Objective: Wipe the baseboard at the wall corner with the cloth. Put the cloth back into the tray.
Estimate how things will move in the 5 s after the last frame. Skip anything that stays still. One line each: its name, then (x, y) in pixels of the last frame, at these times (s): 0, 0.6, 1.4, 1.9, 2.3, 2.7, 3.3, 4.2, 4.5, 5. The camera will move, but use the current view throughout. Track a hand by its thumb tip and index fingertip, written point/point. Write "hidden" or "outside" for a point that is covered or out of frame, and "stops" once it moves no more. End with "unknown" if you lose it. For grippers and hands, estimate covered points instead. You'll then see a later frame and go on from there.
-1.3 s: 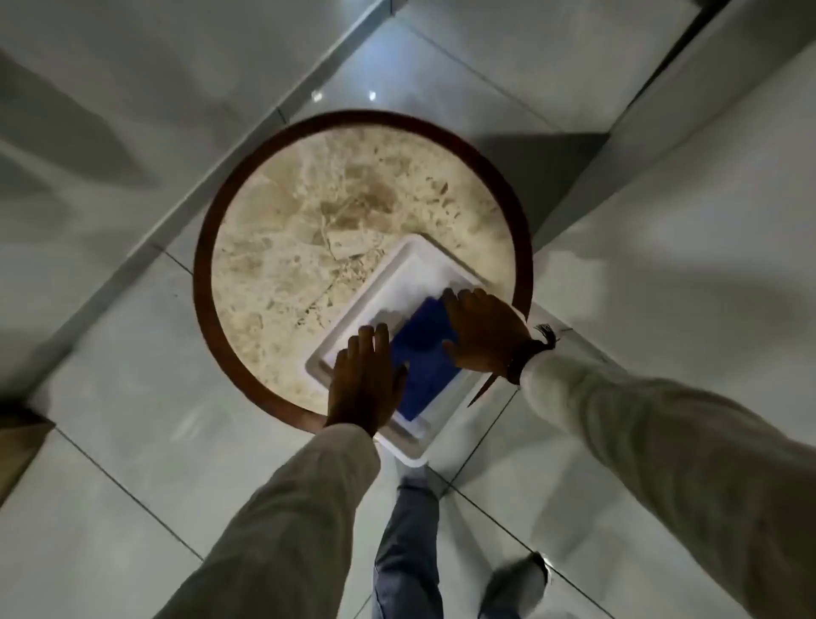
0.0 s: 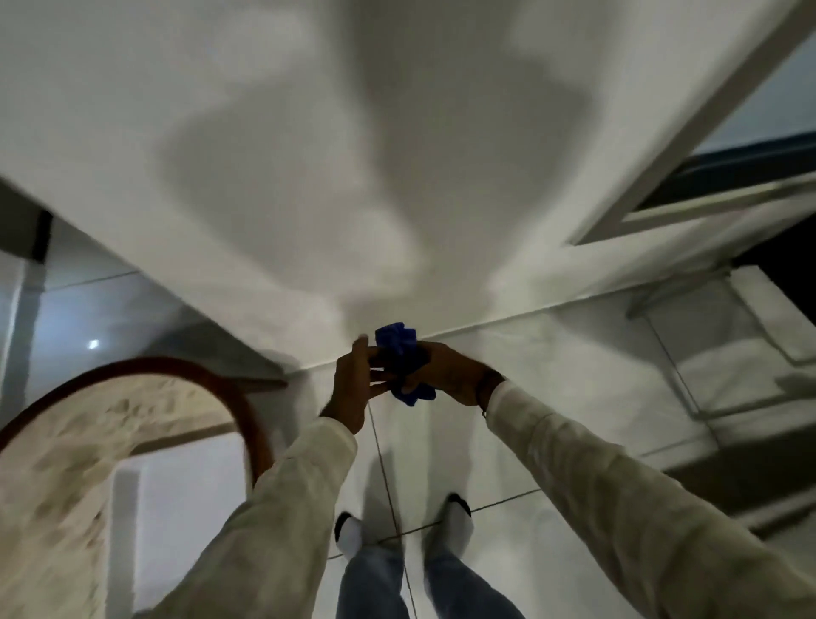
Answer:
blue cloth: (403, 361) (418, 370) (379, 357) (396, 353) (405, 349) (400, 350) (373, 358) (411, 343) (379, 347) (194, 487)
left hand: (366, 339)/(394, 354) (400, 344)/(408, 316) (384, 331)/(400, 320) (385, 331)/(401, 320) (385, 332)/(401, 321) (385, 333)/(401, 321) (385, 332)/(402, 320) (409, 359)/(412, 330) (355, 355)/(365, 343) (156, 549)/(160, 533)
right hand: (409, 392)/(397, 371) (419, 372)/(422, 368) (379, 361)/(380, 356) (392, 356)/(397, 353) (403, 352)/(405, 347) (401, 353)/(402, 349) (371, 362)/(374, 358) (415, 355)/(406, 343) (393, 358)/(378, 348) (224, 448)/(224, 443)

